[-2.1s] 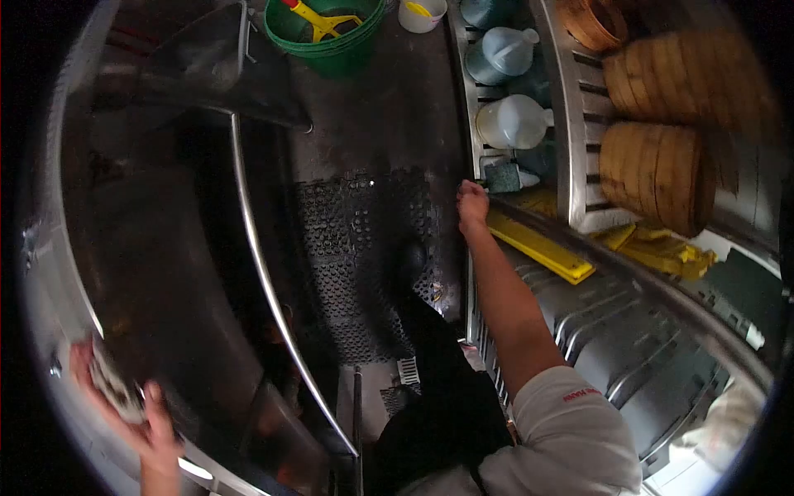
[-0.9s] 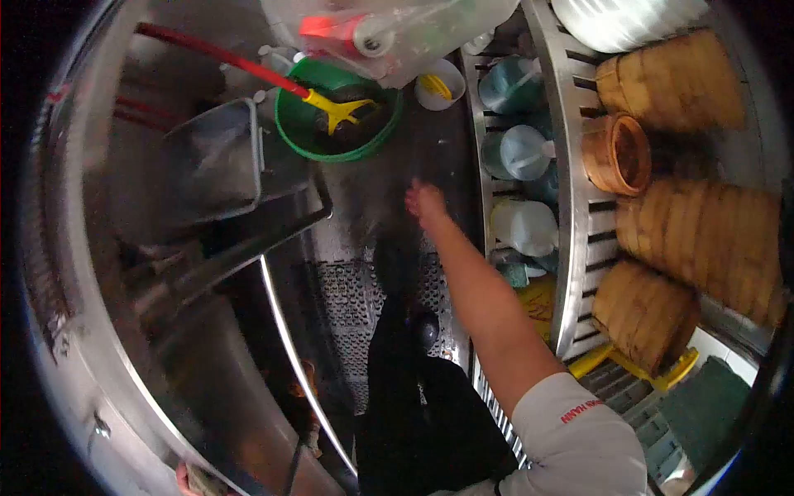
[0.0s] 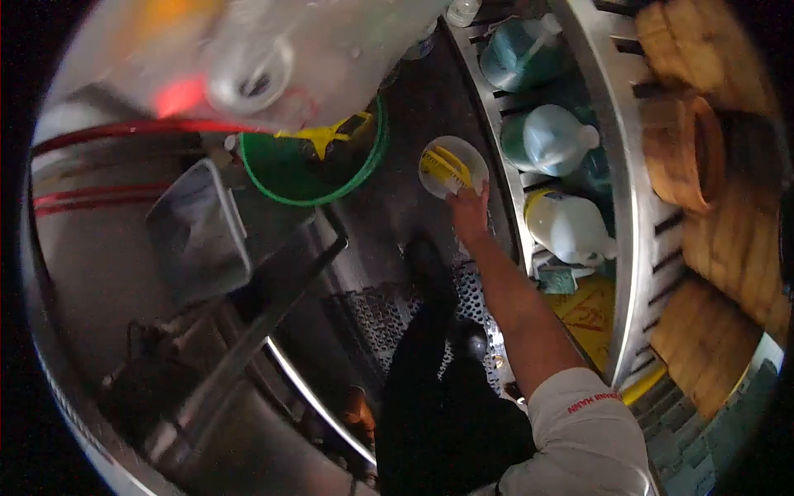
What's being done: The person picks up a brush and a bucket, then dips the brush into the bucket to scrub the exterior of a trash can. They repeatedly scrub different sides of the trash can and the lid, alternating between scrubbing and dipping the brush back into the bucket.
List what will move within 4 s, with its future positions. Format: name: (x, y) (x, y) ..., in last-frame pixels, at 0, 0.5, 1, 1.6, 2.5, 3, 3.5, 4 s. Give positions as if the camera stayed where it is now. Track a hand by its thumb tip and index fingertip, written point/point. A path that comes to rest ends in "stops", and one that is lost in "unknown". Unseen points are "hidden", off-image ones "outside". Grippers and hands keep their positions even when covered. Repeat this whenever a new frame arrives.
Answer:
translucent white plastic bucket: (449, 188) (457, 311) (437, 471) outside outside outside outside outside
yellow scrub brush: (442, 196) (449, 334) outside outside outside outside outside outside

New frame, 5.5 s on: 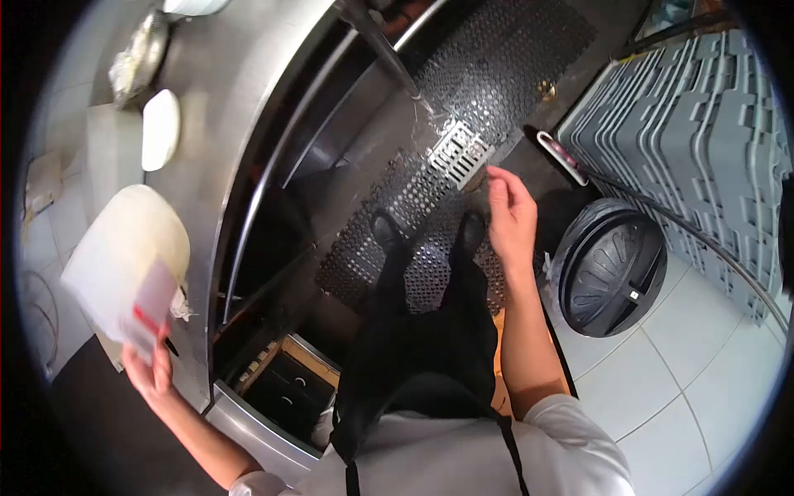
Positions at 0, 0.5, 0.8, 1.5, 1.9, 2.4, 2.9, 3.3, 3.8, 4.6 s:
translucent white plastic bucket: (128, 267) (391, 287) (369, 297) (178, 324) (143, 259) (137, 231) stops
yellow scrub brush: hidden (395, 279) (370, 287) (183, 306) (151, 254) (145, 225) stops
blue scouring sponge: hidden hidden hidden hidden hidden hidden hidden hidden (67, 235) (86, 244)
left hand: (134, 342)/(137, 310) (377, 308)/(374, 294) (355, 319)/(347, 293) (191, 389)/(177, 338) (143, 292)/(155, 280) (140, 325)/(146, 316) unknown
right hand: (491, 183)/(490, 174) (466, 261)/(468, 253) (443, 278)/(449, 263) (395, 283)/(396, 210) (323, 126)/(330, 88) unknown

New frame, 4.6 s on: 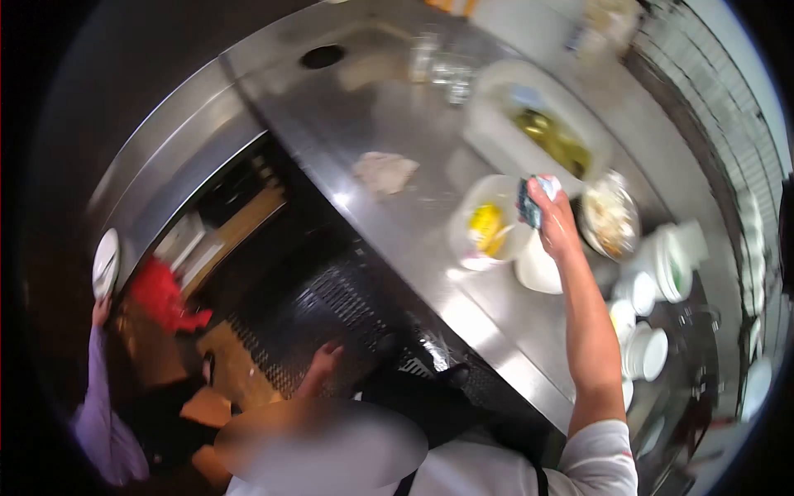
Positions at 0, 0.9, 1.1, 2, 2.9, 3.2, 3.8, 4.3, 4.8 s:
translucent white plastic bucket: (489, 223) (489, 223) (489, 223) (489, 223) (489, 223) (489, 223) (487, 225) (486, 215) (487, 419)
yellow scrub brush: (485, 229) (485, 229) (485, 229) (485, 229) (485, 229) (485, 229) (480, 236) (482, 233) (496, 418)
blue scouring sponge: (533, 201) (674, 277) (691, 264) (529, 183) (645, 217) (669, 226) (513, 199) (653, 279) (687, 331)
left hand: (339, 349)/(336, 349) (377, 400)/(367, 394) (381, 391)/(370, 387) (325, 387)/(322, 382) (355, 388)/(347, 375) (436, 272)/(425, 234) (475, 257)/(480, 231) (459, 245)/(451, 219) (463, 408)/(467, 401)
right hand: (535, 180)/(532, 184) (669, 274)/(671, 266) (709, 253)/(694, 247) (516, 155)/(513, 167) (668, 278)/(670, 276) (677, 218)/(669, 203) (518, 203)/(523, 188) (664, 288)/(656, 275) (499, 439)/(508, 441)

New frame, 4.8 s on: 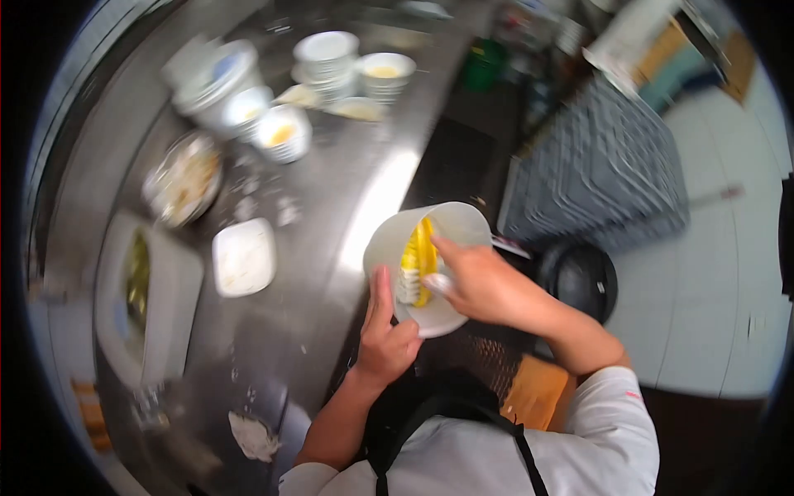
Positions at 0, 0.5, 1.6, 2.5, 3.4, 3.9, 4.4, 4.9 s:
translucent white plastic bucket: (426, 267) (530, 361) (484, 284) (484, 284) (484, 284) (473, 284) (478, 331) (478, 333)
yellow scrub brush: (419, 263) (497, 370) (530, 328) (534, 325) (555, 326) (522, 321) (540, 325) (537, 318)
black lidded trash can with liner: (571, 285) (571, 285) (571, 285) (558, 286) (550, 292) (550, 292) (550, 292) (541, 254)
left hand: (416, 326)/(405, 331) (520, 380)/(520, 372) (510, 291)/(506, 280) (586, 271)/(585, 255) (481, 301)/(482, 296) (468, 296)/(467, 296) (470, 342)/(475, 339) (576, 269)/(577, 254)
right hand: (440, 276)/(441, 253) (509, 363)/(514, 359) (537, 332)/(539, 336) (542, 330)/(545, 335) (558, 328)/(566, 329) (525, 328)/(536, 333) (545, 333)/(551, 338) (542, 327)/(548, 333)

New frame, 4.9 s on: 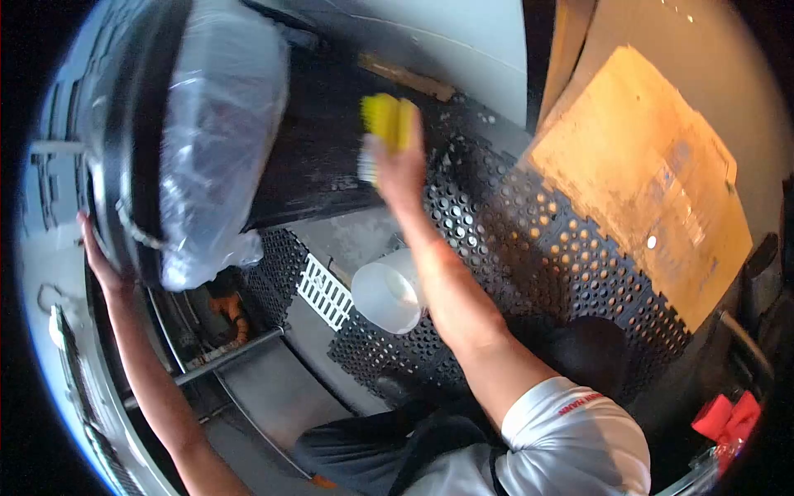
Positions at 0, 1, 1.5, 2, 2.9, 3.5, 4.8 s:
yellow scrub brush: (385, 134) (325, 104) (358, 136) (312, 134) (363, 195) (365, 176) (361, 140)
black lidded trash can with liner: (236, 143) (224, 145) (227, 143) (218, 130) (211, 132) (227, 132) (216, 160)
left hand: (83, 228)/(89, 208) (84, 224)/(103, 201) (85, 223)/(104, 201) (85, 219)/(97, 192) (83, 191)/(92, 158) (85, 187)/(91, 158) (78, 193)/(98, 171)
right hand: (378, 139)/(421, 109) (329, 122)/(379, 72) (349, 157)/(399, 126) (303, 157)/(364, 108) (339, 190)/(397, 172) (349, 179)/(403, 158) (346, 151)/(388, 113)

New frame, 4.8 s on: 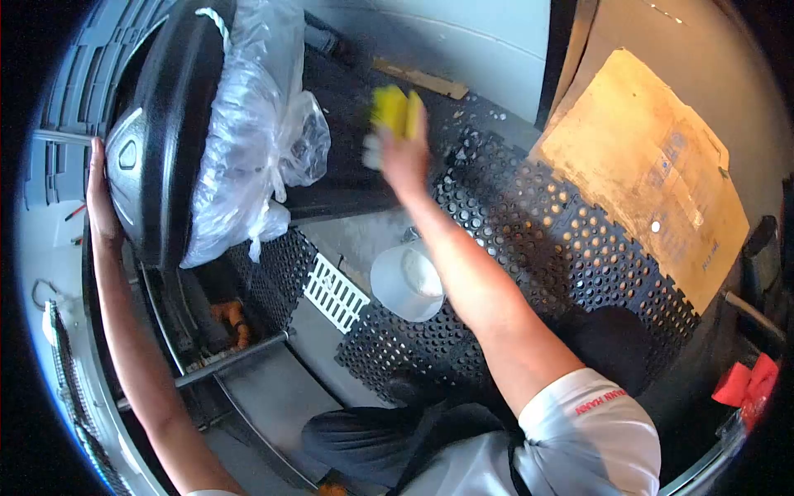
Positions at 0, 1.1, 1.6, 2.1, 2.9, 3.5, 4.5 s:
translucent white plastic bucket: (408, 281) (408, 281) (408, 281) (423, 282) (281, 309) (282, 316) (282, 316)
yellow scrub brush: (392, 122) (370, 130) (440, 157) (408, 269) (372, 247) (387, 187) (411, 198)
black lidded trash can with liner: (242, 136) (237, 139) (252, 165) (252, 165) (252, 165) (252, 165) (240, 142)
left hand: (93, 148)/(116, 132) (93, 149)/(107, 139) (112, 270)/(107, 266) (398, 304)/(395, 278) (274, 312)/(283, 304) (331, 481)/(340, 468) (90, 181)/(103, 158)
right hand: (378, 131)/(418, 98) (359, 145)/(408, 110) (429, 160)/(452, 133) (418, 289)/(411, 271) (367, 267)/(382, 223) (372, 190)/(424, 168) (394, 191)/(438, 175)

